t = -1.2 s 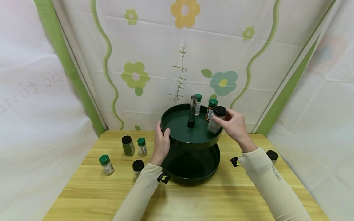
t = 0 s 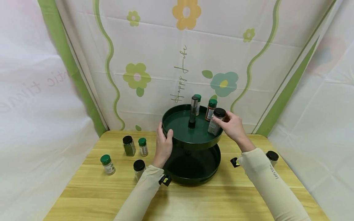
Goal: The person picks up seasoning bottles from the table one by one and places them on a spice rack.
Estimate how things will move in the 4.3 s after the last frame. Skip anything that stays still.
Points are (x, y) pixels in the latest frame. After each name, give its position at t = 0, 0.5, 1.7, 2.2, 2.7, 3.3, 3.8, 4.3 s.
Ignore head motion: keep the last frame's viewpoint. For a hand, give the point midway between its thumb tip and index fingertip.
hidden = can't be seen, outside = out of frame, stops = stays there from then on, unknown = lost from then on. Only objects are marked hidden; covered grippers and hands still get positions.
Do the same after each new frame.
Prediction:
right hand: (218, 120) (220, 118) (249, 131) (260, 139) (268, 146) (273, 152) (272, 159) (269, 162)

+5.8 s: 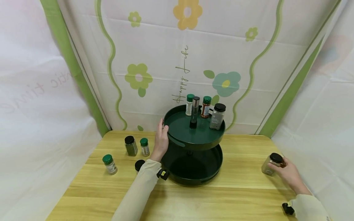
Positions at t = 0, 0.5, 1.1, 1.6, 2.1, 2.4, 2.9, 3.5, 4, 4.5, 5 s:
black-capped jar of brown seasoning: (272, 165) (272, 165) (270, 160) (266, 155) (261, 150) (259, 146) (256, 141) (252, 136) (249, 133) (247, 128) (243, 124)
right hand: (274, 162) (274, 167) (271, 160) (268, 156) (264, 149) (261, 145) (258, 140) (253, 134) (251, 132) (247, 127) (244, 124)

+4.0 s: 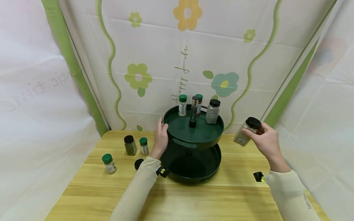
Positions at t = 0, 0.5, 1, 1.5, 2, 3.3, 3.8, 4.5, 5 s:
black-capped jar of brown seasoning: (247, 131) (245, 127) (241, 123) (236, 120) (230, 118) (219, 120) (217, 121) (215, 125) (216, 125)
left hand: (163, 120) (164, 121) (165, 122) stops
right hand: (248, 130) (245, 125) (242, 123) (237, 119) (230, 116) (219, 118) (218, 120) (216, 124) (217, 125)

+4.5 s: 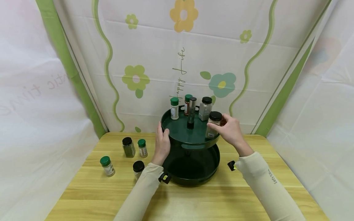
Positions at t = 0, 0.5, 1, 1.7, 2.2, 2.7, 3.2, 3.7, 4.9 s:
right hand: (213, 125) (214, 126) (215, 125) (216, 123) (220, 120) (229, 131) (229, 142) (223, 148) (218, 149)

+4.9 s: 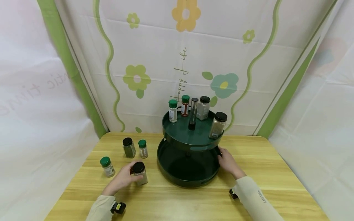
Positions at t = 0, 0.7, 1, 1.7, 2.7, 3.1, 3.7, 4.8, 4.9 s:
black-capped jar of beige seasoning: (141, 173) (140, 173) (140, 173) (142, 162) (157, 150) (161, 151) (165, 151) stops
left hand: (141, 170) (142, 172) (142, 171) (143, 159) (159, 149) (163, 150) (168, 150) stops

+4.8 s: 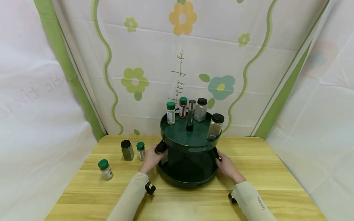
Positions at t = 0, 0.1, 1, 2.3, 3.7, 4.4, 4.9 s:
black-capped jar of beige seasoning: (163, 153) (163, 153) (164, 160) stops
small green-capped seasoning bottle: (141, 151) (141, 151) (141, 151) (141, 151) (142, 151) (147, 147) (154, 146)
left hand: (164, 153) (164, 153) (150, 153) (139, 149) (142, 149) (149, 144) (154, 143)

